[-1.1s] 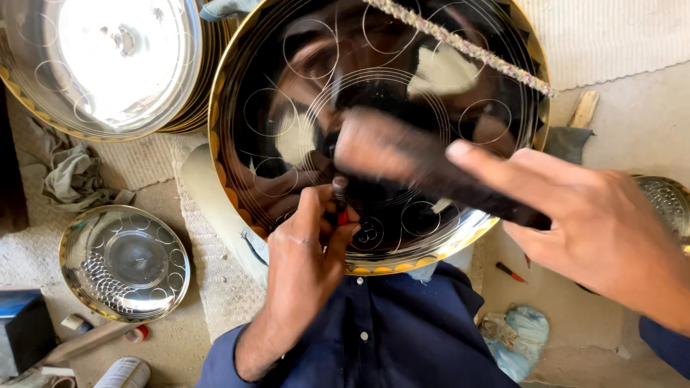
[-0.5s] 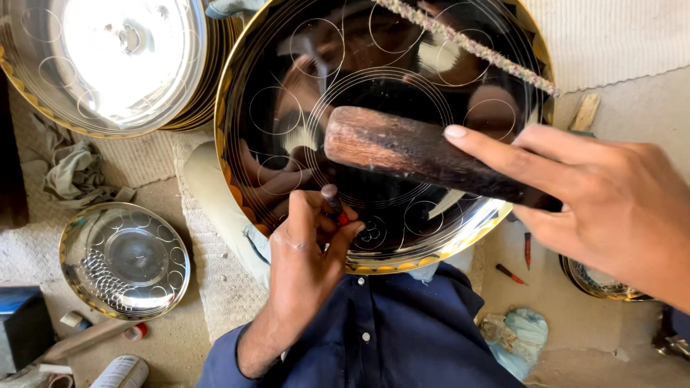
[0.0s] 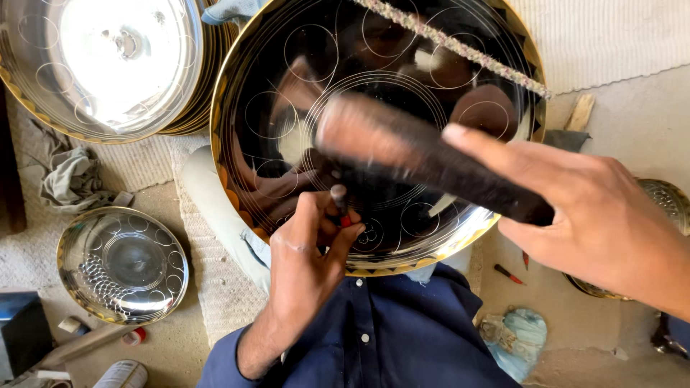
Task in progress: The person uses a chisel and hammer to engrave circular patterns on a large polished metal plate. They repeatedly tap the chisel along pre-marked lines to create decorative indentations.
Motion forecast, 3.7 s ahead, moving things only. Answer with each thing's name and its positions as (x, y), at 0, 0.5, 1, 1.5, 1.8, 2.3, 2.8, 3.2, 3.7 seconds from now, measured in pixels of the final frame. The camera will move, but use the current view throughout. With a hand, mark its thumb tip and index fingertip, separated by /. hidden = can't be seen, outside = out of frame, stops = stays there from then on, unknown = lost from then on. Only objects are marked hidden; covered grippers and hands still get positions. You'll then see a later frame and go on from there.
dark wooden mallet stick: (433, 160) (506, 96) (479, 182) (477, 253) (494, 240) (471, 195) (415, 163) (397, 181) (401, 126)
small metal chisel with red band: (342, 207) (346, 207) (371, 206) (404, 238) (373, 224) (344, 209) (332, 213) (324, 227) (317, 223)
left hand: (356, 225)/(335, 202) (359, 226)/(343, 195) (372, 235)/(371, 190) (390, 256)/(424, 223) (377, 237)/(395, 219) (355, 229)/(336, 186) (346, 228)/(323, 193) (343, 226)/(308, 218) (343, 229)/(304, 216)
right hand: (495, 212)/(448, 122) (517, 196)/(548, 70) (519, 244)/(499, 150) (489, 295)/(507, 240) (487, 288)/(520, 230) (514, 242)/(501, 177) (493, 212)/(427, 142) (509, 192)/(404, 152) (517, 153)/(423, 93)

